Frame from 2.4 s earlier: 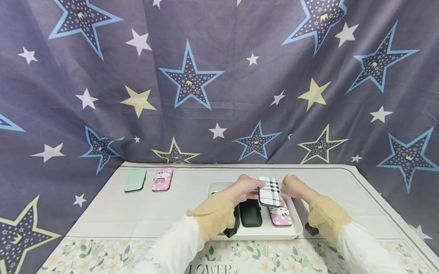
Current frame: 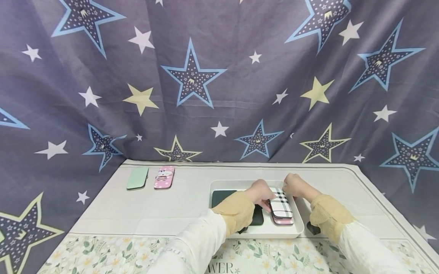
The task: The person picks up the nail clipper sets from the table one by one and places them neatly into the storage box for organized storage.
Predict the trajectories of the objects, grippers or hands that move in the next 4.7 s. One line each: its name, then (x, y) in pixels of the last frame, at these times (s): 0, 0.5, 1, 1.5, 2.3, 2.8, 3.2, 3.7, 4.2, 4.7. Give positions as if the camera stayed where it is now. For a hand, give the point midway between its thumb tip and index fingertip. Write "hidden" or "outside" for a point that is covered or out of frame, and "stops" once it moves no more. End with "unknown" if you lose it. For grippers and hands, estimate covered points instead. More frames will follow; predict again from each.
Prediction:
left hand: (267, 197) (265, 197) (263, 193) (258, 182) (231, 164) (202, 157) (187, 155) (173, 155) (164, 161) (159, 170)

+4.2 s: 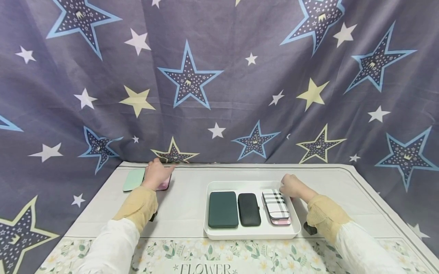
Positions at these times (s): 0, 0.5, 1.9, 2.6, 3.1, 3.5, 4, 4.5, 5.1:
pink cartoon nail clipper case: (163, 180) (163, 180) (163, 178) (163, 178) (163, 178) (165, 174) (168, 170) (175, 166) (185, 162)
left hand: (161, 162) (156, 172) (158, 176) (150, 175) (150, 175) (156, 172) (160, 167) (167, 164) (177, 160)

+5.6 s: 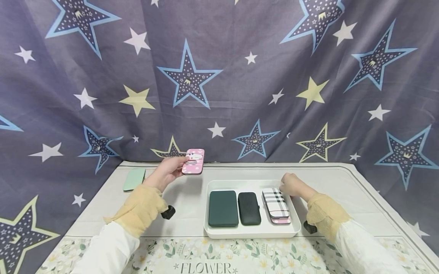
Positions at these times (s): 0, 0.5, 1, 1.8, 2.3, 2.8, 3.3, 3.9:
pink cartoon nail clipper case: (193, 161) (203, 163) (213, 165) (229, 172) (241, 179) (248, 191) (250, 198) (251, 202)
left hand: (185, 159) (194, 160) (203, 162) (219, 169) (230, 176) (238, 188) (240, 194) (241, 197)

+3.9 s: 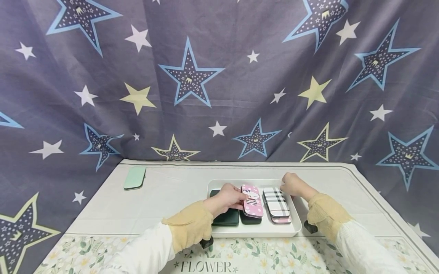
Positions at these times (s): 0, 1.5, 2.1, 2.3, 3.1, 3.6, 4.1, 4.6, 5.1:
left hand: (242, 196) (239, 198) (237, 200) (238, 200) (229, 183) (218, 171) (200, 161) (183, 156) (168, 154)

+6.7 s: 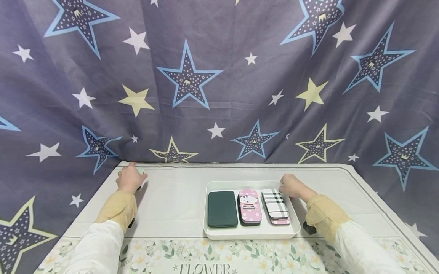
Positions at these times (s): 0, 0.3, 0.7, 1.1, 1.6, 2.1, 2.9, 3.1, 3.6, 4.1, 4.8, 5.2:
mint green nail clipper case: (133, 179) (133, 179) (133, 179) (137, 177) (136, 178) (136, 178) (136, 177) (137, 177) (140, 174) (148, 169) (160, 167) (171, 165)
left hand: (136, 168) (135, 172) (129, 175) (128, 179) (127, 180) (126, 179) (122, 179) (123, 179) (128, 176) (137, 172) (152, 168) (163, 164)

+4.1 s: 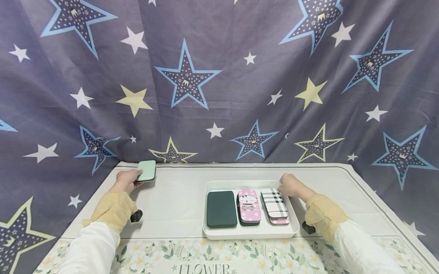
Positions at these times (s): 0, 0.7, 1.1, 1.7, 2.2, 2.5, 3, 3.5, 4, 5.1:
mint green nail clipper case: (146, 170) (158, 167) (169, 164) (184, 164) (193, 167) (198, 171) (206, 177) (215, 186) (219, 195) (223, 202)
left hand: (136, 172) (150, 168) (161, 165) (176, 165) (186, 168) (190, 172) (198, 178) (206, 186) (209, 192) (214, 200)

